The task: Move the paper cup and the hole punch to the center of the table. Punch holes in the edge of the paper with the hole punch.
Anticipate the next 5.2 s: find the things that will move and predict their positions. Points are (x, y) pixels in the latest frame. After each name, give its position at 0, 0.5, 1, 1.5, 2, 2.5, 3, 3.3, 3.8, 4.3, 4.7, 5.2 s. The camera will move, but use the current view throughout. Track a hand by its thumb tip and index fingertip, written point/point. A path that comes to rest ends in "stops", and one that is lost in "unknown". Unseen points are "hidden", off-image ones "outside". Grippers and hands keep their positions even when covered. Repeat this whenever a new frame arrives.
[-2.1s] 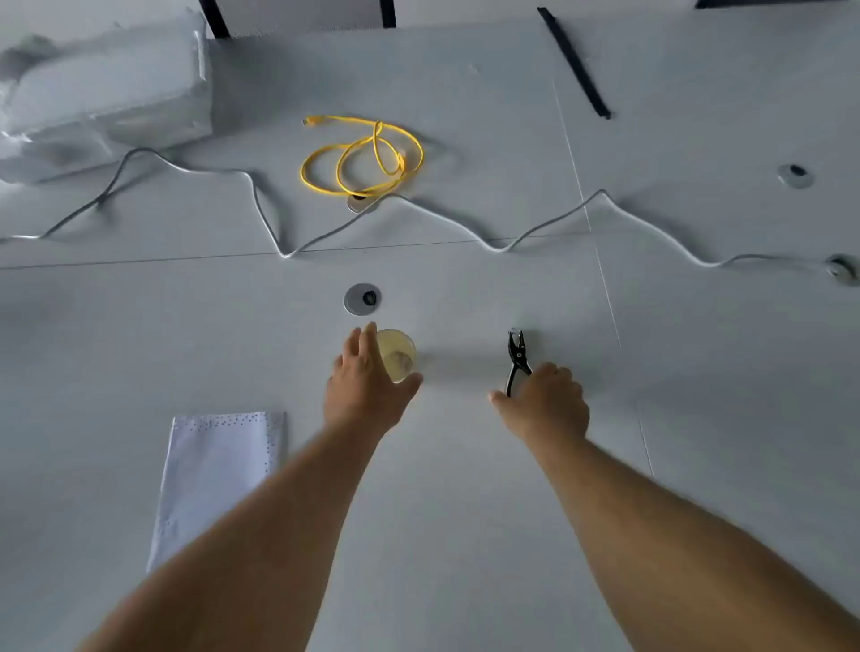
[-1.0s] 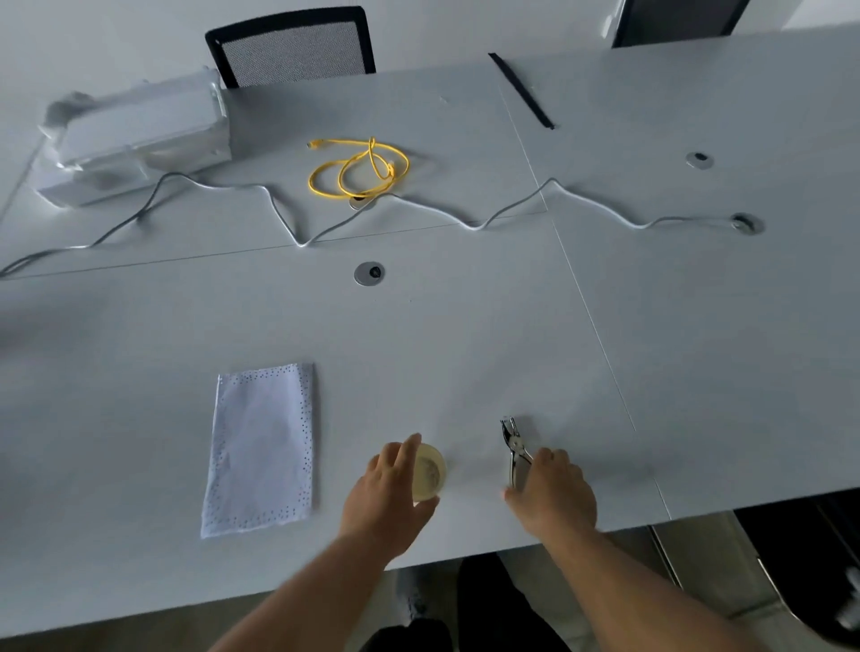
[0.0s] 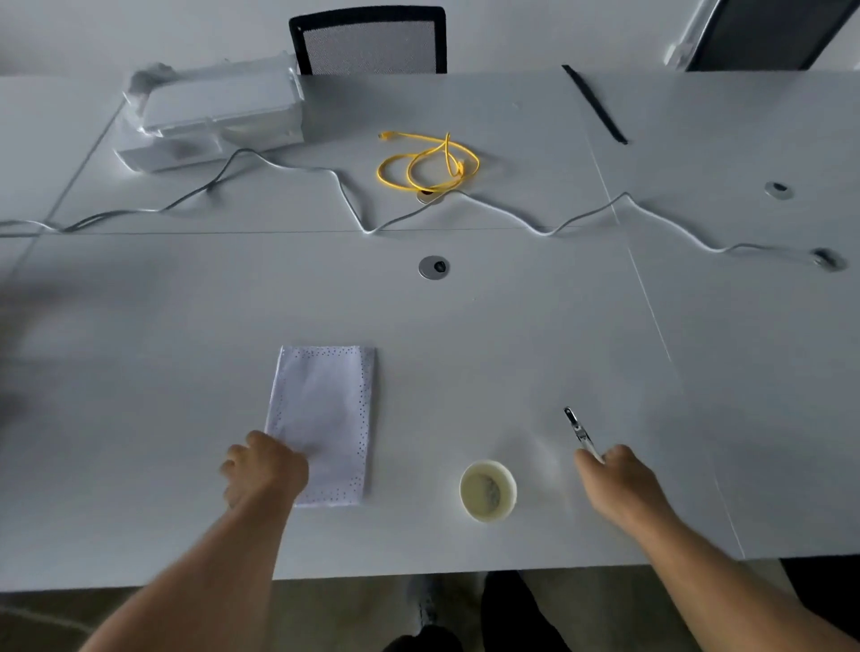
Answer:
metal hole punch: (585, 438) (568, 350) (583, 259) (650, 397) (639, 525) (593, 549) (568, 521) (562, 511) (519, 497) (512, 500) (526, 499) (518, 503)
white paper with punched edges: (320, 423) (366, 360) (475, 282) (496, 331) (496, 415) (498, 398) (494, 394) (487, 386) (450, 388) stops
left hand: (291, 461)/(262, 454) (331, 394)/(319, 402) (450, 322)/(433, 321) (488, 431)/(484, 439) (476, 554)/(470, 556) (464, 506)/(469, 539) (465, 515)/(466, 503) (461, 502)/(460, 482) (423, 489)/(428, 472) stops
right hand: (581, 452)/(598, 475) (550, 383)/(549, 381) (531, 300)/(531, 282) (592, 413)/(595, 411) (626, 540)/(615, 541) (579, 556)/(585, 566) (584, 530)/(563, 530) (575, 516)/(561, 526) (531, 498)/(530, 517) (524, 500)/(530, 526) (533, 501)/(527, 509) (526, 504)/(522, 520)

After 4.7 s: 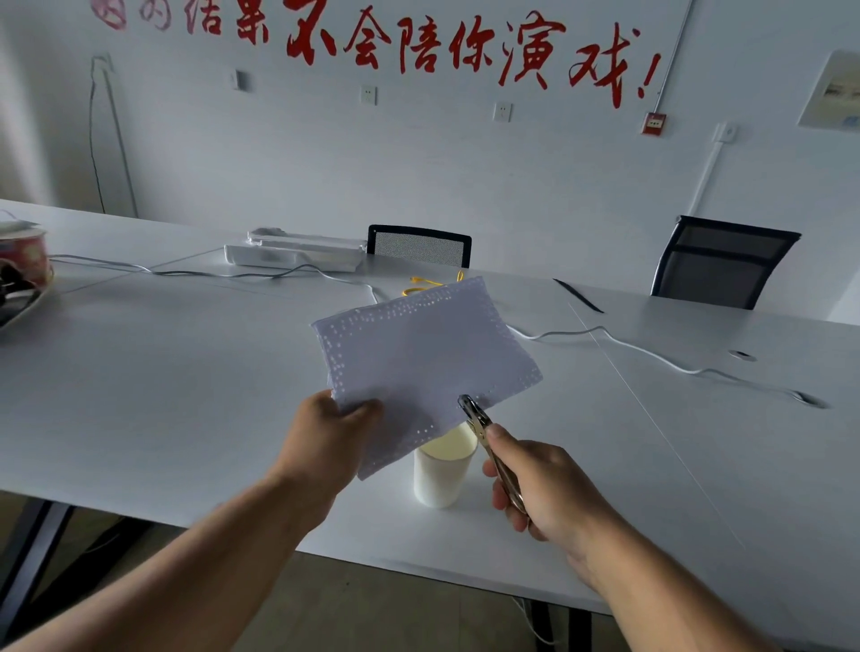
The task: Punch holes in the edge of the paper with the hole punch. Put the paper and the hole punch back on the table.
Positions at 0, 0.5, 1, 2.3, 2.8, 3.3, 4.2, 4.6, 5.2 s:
metal hole punch: (486, 441) (476, 441) (491, 445) (477, 449) (495, 436) (476, 450) (596, 446) (593, 454) (603, 475)
white paper with punched edges: (425, 368) (428, 370) (428, 371) (430, 375) (397, 354) (378, 346) (299, 373) (299, 383) (299, 383)
left hand: (372, 408)/(380, 408) (373, 407)/(379, 413) (376, 406)/(382, 417) (380, 412)/(380, 428) (354, 402)/(355, 413) (341, 394)/(346, 402) (298, 394)/(289, 392) (322, 434)/(328, 433) (397, 599)/(409, 600)
right hand: (492, 425)/(488, 476) (484, 428)/(481, 485) (498, 426)/(488, 479) (487, 432)/(481, 485) (495, 441)/(519, 473) (477, 453)/(494, 449) (582, 461)/(612, 489) (569, 458)/(612, 479) (508, 497)/(508, 494)

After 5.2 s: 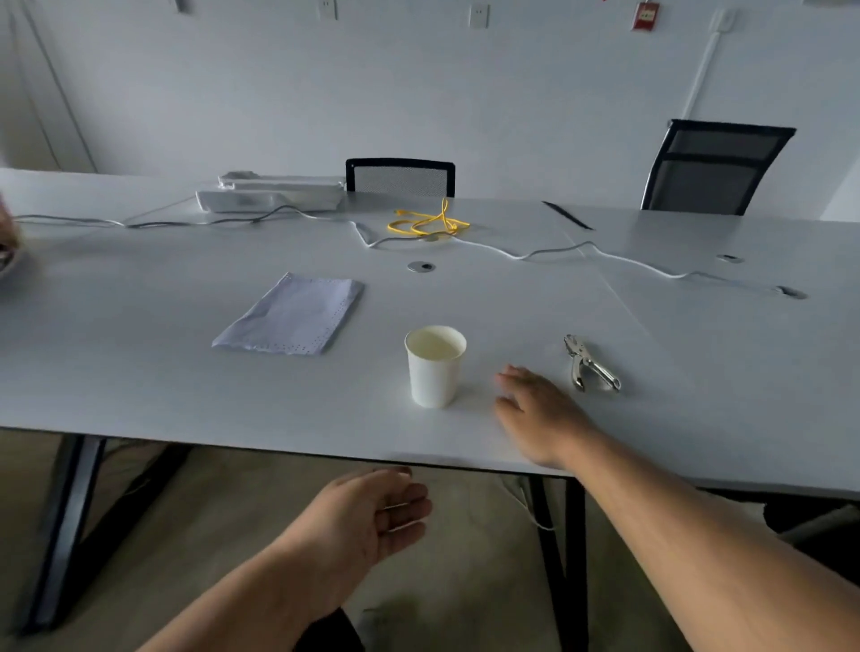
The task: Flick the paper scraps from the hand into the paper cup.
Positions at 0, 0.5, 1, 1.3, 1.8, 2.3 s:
left hand: (405, 485)/(416, 484) (400, 443)/(435, 467) (377, 425)/(425, 460) (380, 420)/(425, 466) (382, 423)/(428, 472) (387, 412)/(435, 459)
right hand: (500, 394)/(502, 395) (412, 464)/(413, 441) (387, 501)/(352, 492) (485, 425)/(486, 402) (460, 405)/(441, 395) (453, 372)/(448, 386)

